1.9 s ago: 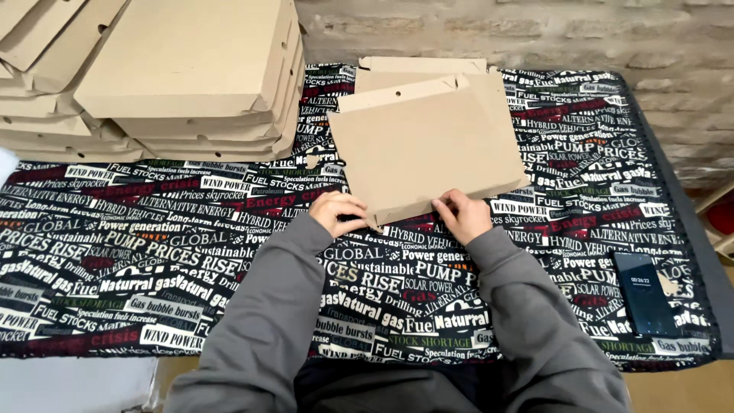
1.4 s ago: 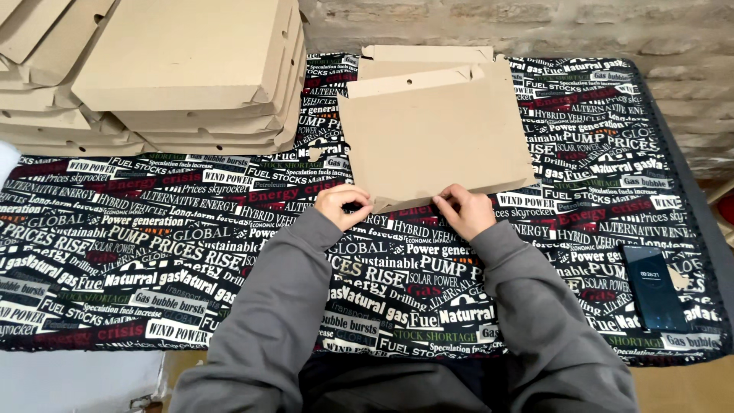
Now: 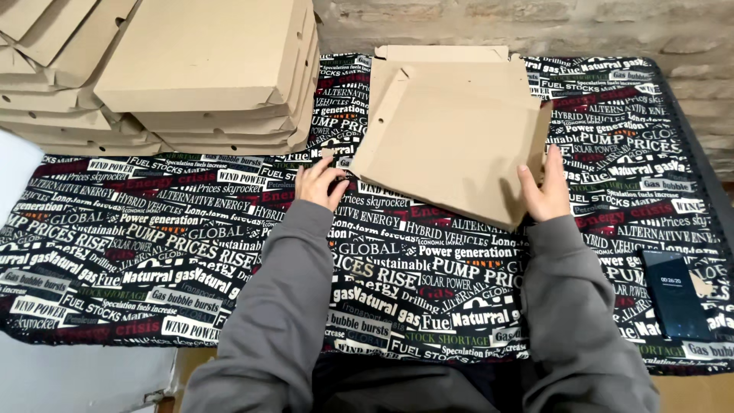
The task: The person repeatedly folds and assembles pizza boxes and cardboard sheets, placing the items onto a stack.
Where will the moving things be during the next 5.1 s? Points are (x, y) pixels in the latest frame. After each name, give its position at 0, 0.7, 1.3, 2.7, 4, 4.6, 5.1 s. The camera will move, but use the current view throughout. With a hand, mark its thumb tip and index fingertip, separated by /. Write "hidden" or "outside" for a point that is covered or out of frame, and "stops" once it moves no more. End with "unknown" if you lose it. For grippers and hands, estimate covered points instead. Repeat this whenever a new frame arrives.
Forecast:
cardboard pizza box lid with finger holes: (453, 146) (455, 143) (433, 156) (439, 139) (434, 124) (250, 22) (221, 31)
left hand: (346, 182)/(343, 174) (357, 185)/(368, 171) (350, 184)/(345, 178) (375, 198)/(377, 191) (354, 186)/(350, 186) (164, 103)/(140, 85) (128, 84)/(101, 64)
right hand: (517, 165)/(549, 141) (470, 210)/(455, 209) (520, 176)/(523, 154) (465, 207)/(455, 202) (538, 164)/(526, 162) (478, 191)/(485, 164) (469, 195)/(471, 172)

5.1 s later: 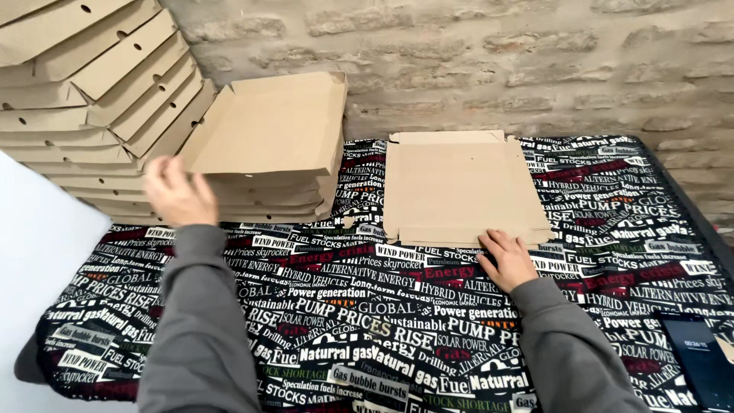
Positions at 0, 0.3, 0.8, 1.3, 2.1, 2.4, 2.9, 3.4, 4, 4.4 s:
cardboard pizza box base: (461, 188) (461, 188) (461, 188) (461, 188) (467, 202) (473, 213) (473, 216) stops
left hand: (194, 170)/(179, 157) (386, 239)/(380, 230) (392, 235)/(383, 224) (391, 226)/(384, 220) (396, 251)/(410, 245) (406, 265)/(405, 263) (410, 268)/(411, 265) (415, 274)/(419, 271) stops
right hand: (478, 257)/(478, 236) (479, 257)/(479, 237) (478, 259)/(477, 237) (477, 258)/(477, 238) (464, 255)/(463, 250) (458, 265)/(458, 261) (455, 272)/(448, 260) (443, 277)/(432, 264) stops

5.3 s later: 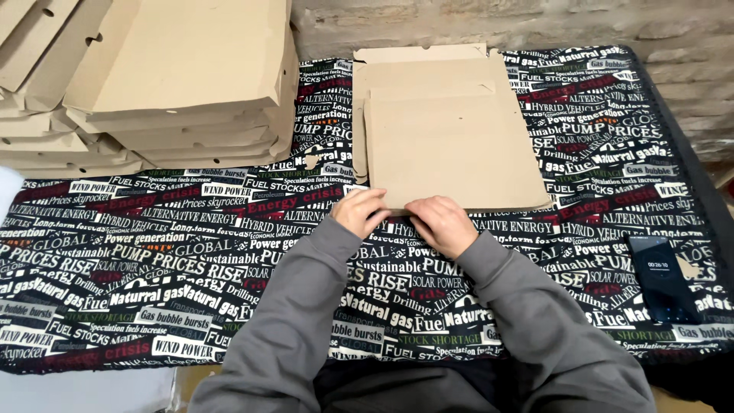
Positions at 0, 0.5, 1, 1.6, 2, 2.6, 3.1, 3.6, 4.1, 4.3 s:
cardboard pizza box base: (454, 149) (418, 145) (414, 147) (423, 146) (424, 141) (427, 135) (426, 135) (443, 139) (433, 143) (437, 144)
left hand: (388, 211)/(387, 207) (336, 186)/(319, 175) (362, 195)/(336, 170) (422, 246)/(420, 230) (415, 231)/(406, 234) (406, 218)/(400, 221) (411, 216)/(405, 209) (386, 215)/(380, 211) (366, 211)/(355, 194) (365, 199)/(349, 182)
right hand: (412, 217)/(407, 208) (506, 174)/(516, 165) (486, 187)/(492, 171) (444, 212)/(452, 206) (435, 205)/(446, 203) (424, 216)/(415, 213) (417, 222)/(408, 210) (452, 210)/(454, 202) (498, 179)/(516, 191) (501, 180)/(518, 192)

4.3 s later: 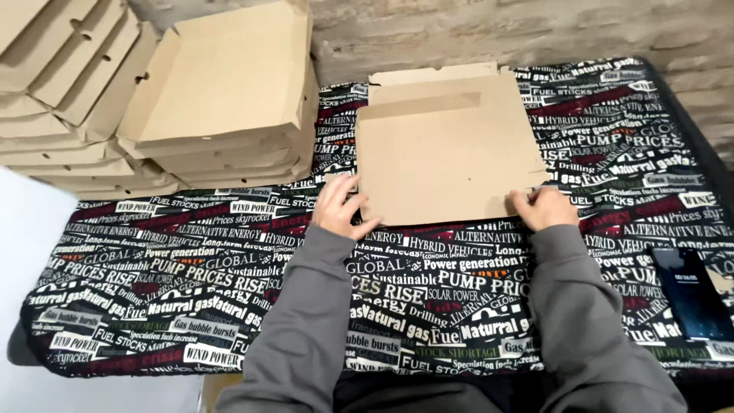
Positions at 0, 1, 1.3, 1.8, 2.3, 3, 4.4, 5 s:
cardboard pizza box lid with finger holes: (226, 76) (323, 38) (345, 73) (423, 126) (445, 149) (430, 153) (431, 161) (414, 225)
cardboard pizza box base: (445, 162) (425, 166) (432, 171) (415, 216) (415, 216) hidden hidden hidden
left hand: (379, 215)/(363, 199) (282, 92)/(274, 56) (214, 100)/(148, 48) (333, 135)/(323, 131) (366, 184)/(365, 187) (365, 206)/(349, 203) (353, 212)/(343, 183) (306, 189)/(302, 188)
right hand: (513, 194)/(532, 206) (484, 199)/(483, 194) (512, 179)/(511, 165) (535, 169)/(504, 159) (517, 176)/(531, 157) (502, 174)/(510, 155) (503, 178)/(499, 173) (492, 210)/(481, 195)

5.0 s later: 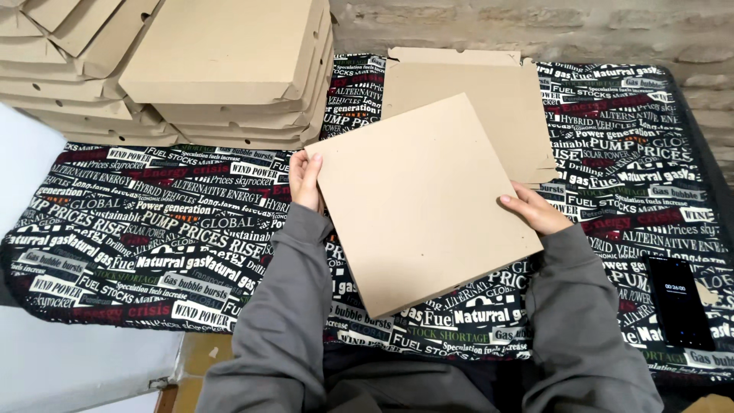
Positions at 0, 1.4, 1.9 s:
cardboard pizza box lid with finger holes: (422, 204) (446, 142) (336, 71)
left hand: (316, 155)/(311, 153) (362, 181)/(335, 165) (214, 125)/(207, 109)
right hand: (502, 198)/(492, 183) (515, 174)/(527, 152) (504, 184)/(492, 166)

